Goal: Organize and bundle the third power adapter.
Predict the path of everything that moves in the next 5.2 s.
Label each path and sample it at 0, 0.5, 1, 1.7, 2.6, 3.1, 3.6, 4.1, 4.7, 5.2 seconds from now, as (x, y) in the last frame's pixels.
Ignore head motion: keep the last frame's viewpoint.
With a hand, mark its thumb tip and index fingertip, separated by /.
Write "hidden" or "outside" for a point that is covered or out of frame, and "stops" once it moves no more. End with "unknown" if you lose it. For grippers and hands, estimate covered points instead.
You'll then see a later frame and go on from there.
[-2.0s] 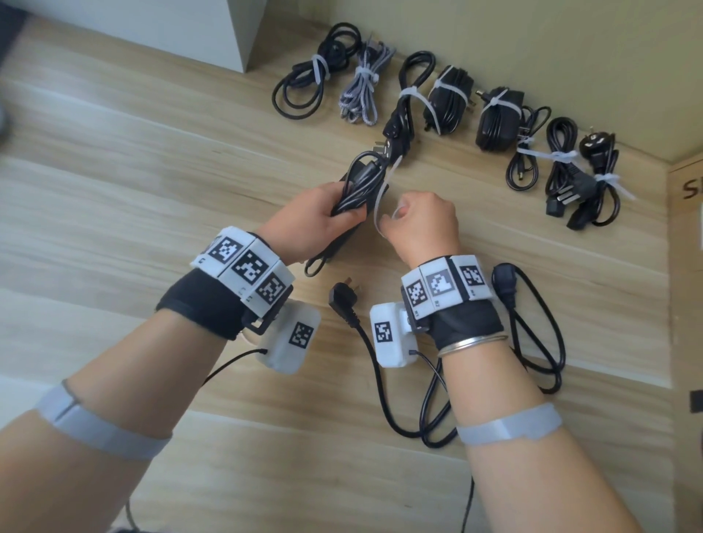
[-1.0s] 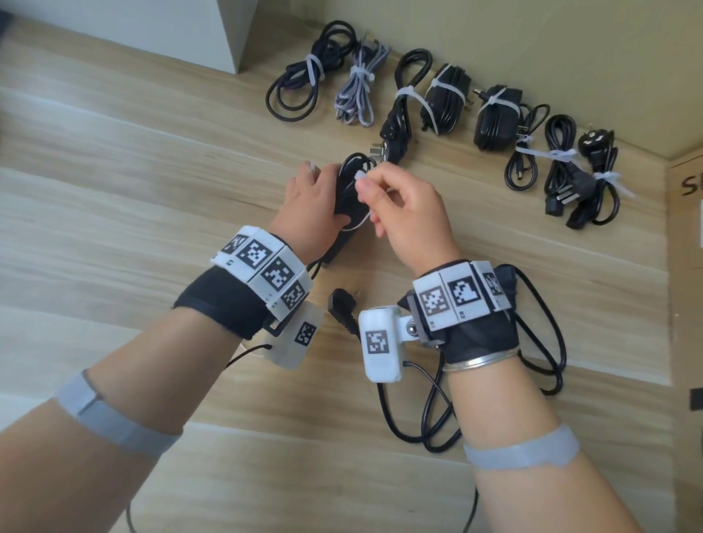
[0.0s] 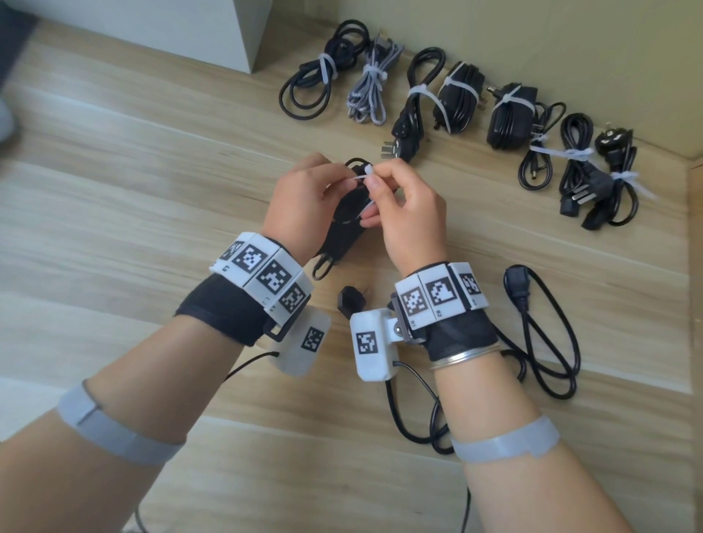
black power adapter with coiled cable: (346, 214) (346, 215) (343, 222) (352, 218) (351, 224) (369, 224) (394, 226) (395, 229) (385, 228) (385, 230)
white cable tie: (364, 176) (363, 173) (364, 175) (371, 199) (362, 207) (386, 219) (409, 227) (419, 227) (396, 220) (396, 225)
left hand: (348, 175)/(355, 179) (350, 171)/(351, 172) (356, 180)/(367, 165) (353, 200)/(351, 196) (356, 211)/(349, 205) (383, 225)/(371, 206) (387, 217)/(406, 204) (407, 202)/(426, 203) (396, 198)/(394, 196) (376, 203)/(385, 208)
right hand: (371, 173)/(364, 180) (372, 176)/(365, 182) (363, 182)/(356, 184) (420, 218)/(407, 238) (378, 196)/(398, 226) (411, 216)/(393, 220) (413, 197)/(410, 225) (416, 203)/(410, 214) (391, 240)/(411, 212) (388, 242)/(403, 209)

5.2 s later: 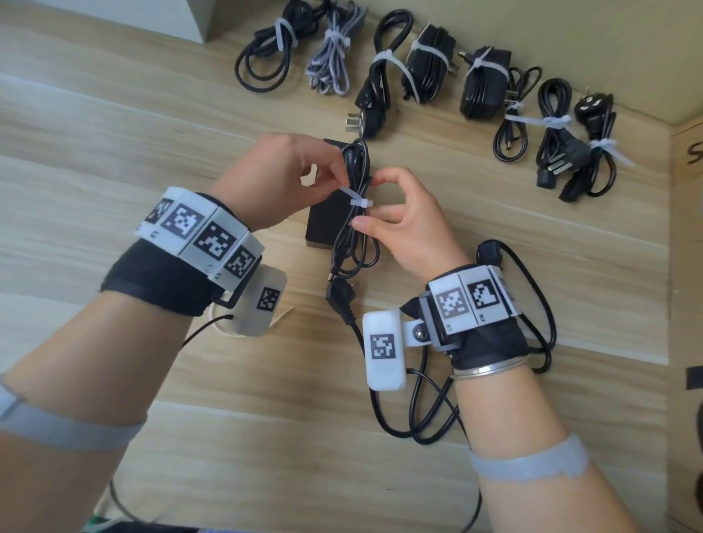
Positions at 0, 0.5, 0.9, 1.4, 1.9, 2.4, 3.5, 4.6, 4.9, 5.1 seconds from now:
black power adapter with coiled cable: (346, 206) (346, 208) (347, 214) (347, 206) (353, 202) (350, 206) (431, 196) (673, 160) (657, 151) (652, 151)
white cable tie: (357, 200) (357, 201) (360, 204) (362, 203) (366, 198) (372, 203) (440, 190) (691, 150) (682, 144) (679, 145)
left hand: (335, 177)/(344, 182) (329, 178)/(343, 183) (345, 185)/(351, 188) (352, 182)/(346, 173) (379, 205)/(367, 174) (359, 185)/(355, 167) (422, 176)/(421, 158) (696, 156)/(700, 146) (679, 158)/(696, 158) (664, 150)/(684, 151)
right hand: (349, 218)/(365, 183) (348, 220)/(360, 181) (346, 220)/(357, 180) (350, 218)/(352, 181) (362, 206)/(374, 211) (383, 224)/(392, 229) (439, 213)/(453, 174) (677, 169)/(672, 143) (665, 161)/(655, 139) (663, 158)/(654, 139)

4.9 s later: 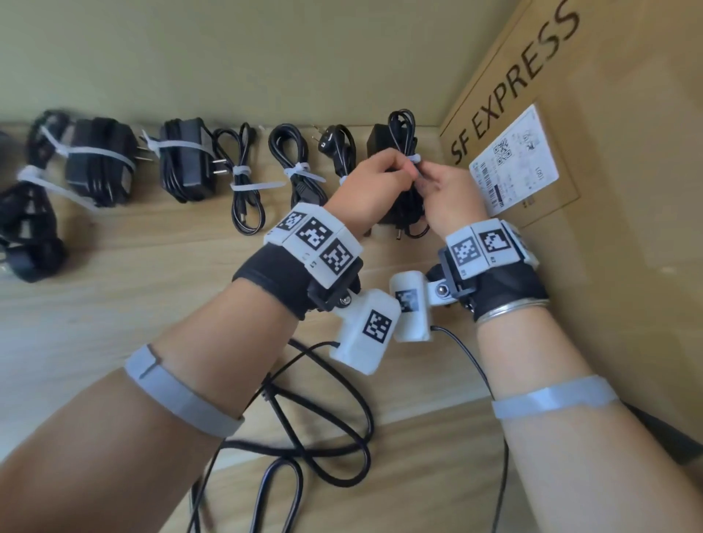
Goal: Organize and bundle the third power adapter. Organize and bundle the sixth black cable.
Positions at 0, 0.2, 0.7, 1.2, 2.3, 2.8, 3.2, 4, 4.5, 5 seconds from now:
black three-pin power cord: (302, 440) (302, 440) (302, 440) (302, 440) (296, 344) (309, 329) (280, 299) (319, 292) (308, 303) (296, 303)
left hand: (409, 180)/(418, 178) (390, 177)/(415, 168) (360, 170)/(389, 165) (275, 238)/(306, 239) (229, 321)/(251, 312) (238, 324)/(241, 292) (185, 294)/(170, 285) (211, 353)/(210, 327) (163, 351)/(179, 339) (170, 308)/(136, 301)
right hand: (415, 177)/(402, 156) (413, 175)/(402, 155) (415, 180)/(412, 146) (312, 276)/(297, 257) (222, 312)/(217, 288) (262, 313)/(245, 296) (214, 332)/(220, 307) (249, 309)/(231, 318) (214, 334)/(245, 330) (239, 374)/(258, 373)

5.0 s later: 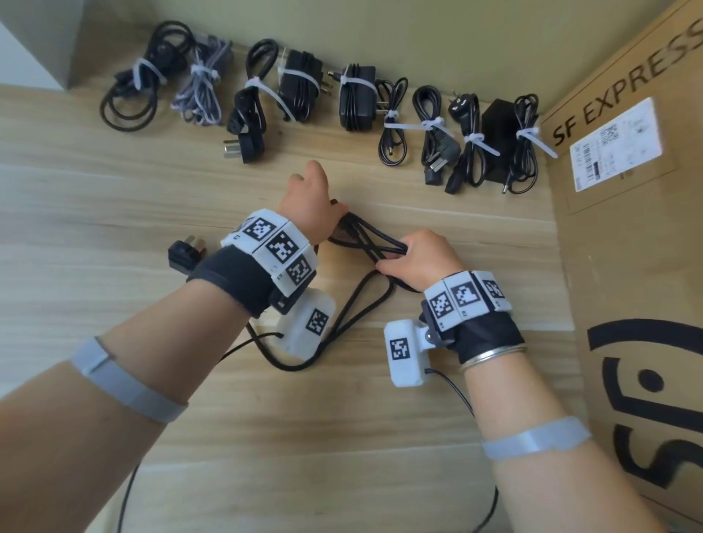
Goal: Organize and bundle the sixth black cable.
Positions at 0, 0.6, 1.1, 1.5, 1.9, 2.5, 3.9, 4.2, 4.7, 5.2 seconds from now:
black three-pin power cord: (368, 253) (365, 231) (354, 232) (347, 239) (341, 242) (314, 226) (244, 230) (200, 229) (134, 238) (155, 232)
white cable tie: hidden hidden hidden hidden hidden hidden hidden (139, 359) (90, 376) (224, 244)
left hand: (348, 198)/(325, 188) (395, 212)/(359, 180) (374, 229)/(361, 196) (369, 242)/(365, 227) (361, 249)/(361, 235) (341, 228)/(329, 216) (265, 213)/(265, 229) (226, 208)/(222, 222) (164, 217)/(148, 233) (181, 207)/(178, 232)
right hand: (378, 263)/(386, 269) (357, 243)/(360, 230) (379, 225)/(384, 218) (364, 233)/(373, 220) (373, 211)/(383, 195) (341, 265)/(327, 244) (277, 287)/(281, 256) (246, 308)/(241, 283) (174, 335)/(145, 337) (227, 250)/(244, 269)

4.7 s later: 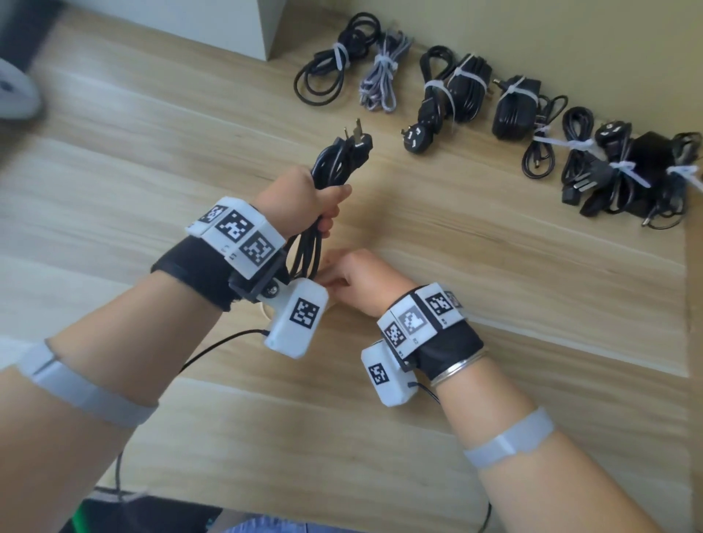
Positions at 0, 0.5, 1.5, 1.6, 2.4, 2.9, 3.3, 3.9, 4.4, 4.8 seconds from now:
black three-pin power cord: (323, 200) (340, 199) (414, 218) (414, 225) (409, 237) (400, 241) (400, 241) (400, 241) (409, 245) (418, 245)
white cable tie: (266, 311) (391, 221) (453, 246) (454, 245) (435, 198) (419, 219) (419, 223) (425, 235) (442, 241) (445, 238)
left hand: (350, 187)/(340, 197) (370, 180)/(362, 202) (446, 207)/(430, 214) (447, 214)/(433, 217) (413, 200)/(425, 169) (401, 220)/(405, 219) (397, 227)/(397, 227) (418, 239)/(416, 223) (405, 242)/(401, 239) (417, 236)/(409, 245)
right hand: (324, 293)/(299, 289) (383, 227)/(388, 247) (471, 210)/(462, 240) (466, 206)/(454, 234) (435, 199)/(432, 204) (421, 218)/(417, 225) (424, 224)/(419, 231) (417, 235)/(430, 239) (470, 242)/(472, 262) (413, 231)/(438, 257)

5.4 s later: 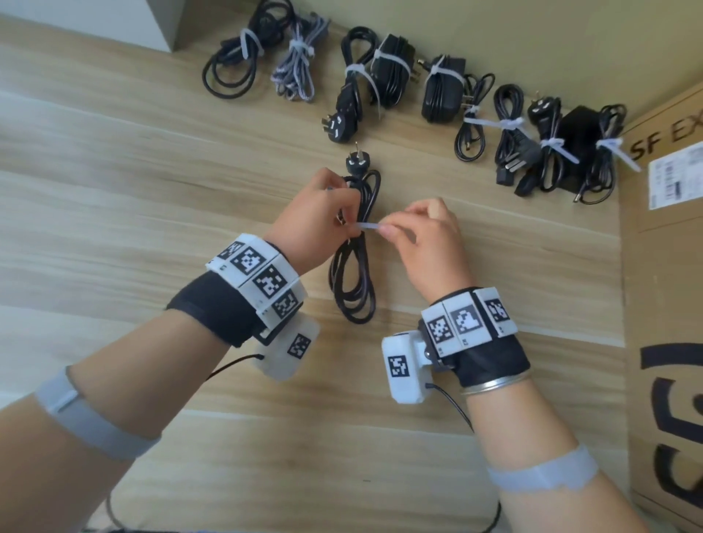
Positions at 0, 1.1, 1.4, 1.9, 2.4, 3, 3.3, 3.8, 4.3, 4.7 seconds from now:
black three-pin power cord: (354, 235) (397, 223) (395, 235) (394, 235) (394, 235) (398, 236) (396, 237) (397, 240) (400, 239) (472, 230)
white cable tie: (367, 226) (399, 216) (397, 230) (395, 231) (395, 233) (403, 233) (396, 233) (400, 238) (412, 242) (482, 234)
left hand: (355, 228)/(350, 226) (384, 217)/(386, 221) (382, 219)/(382, 212) (376, 222)/(385, 223) (379, 223)/(378, 202) (393, 224)/(376, 191) (386, 217)/(379, 219) (391, 225)/(381, 219) (401, 234)/(384, 218) (471, 226)/(460, 209)
right hand: (381, 223)/(374, 230) (386, 232)/(379, 221) (386, 247)/(387, 232) (385, 248)/(388, 229) (385, 250)/(386, 230) (390, 251)/(383, 234) (390, 253)/(386, 231) (388, 251)/(385, 230) (388, 246)/(382, 235) (455, 244)/(456, 222)

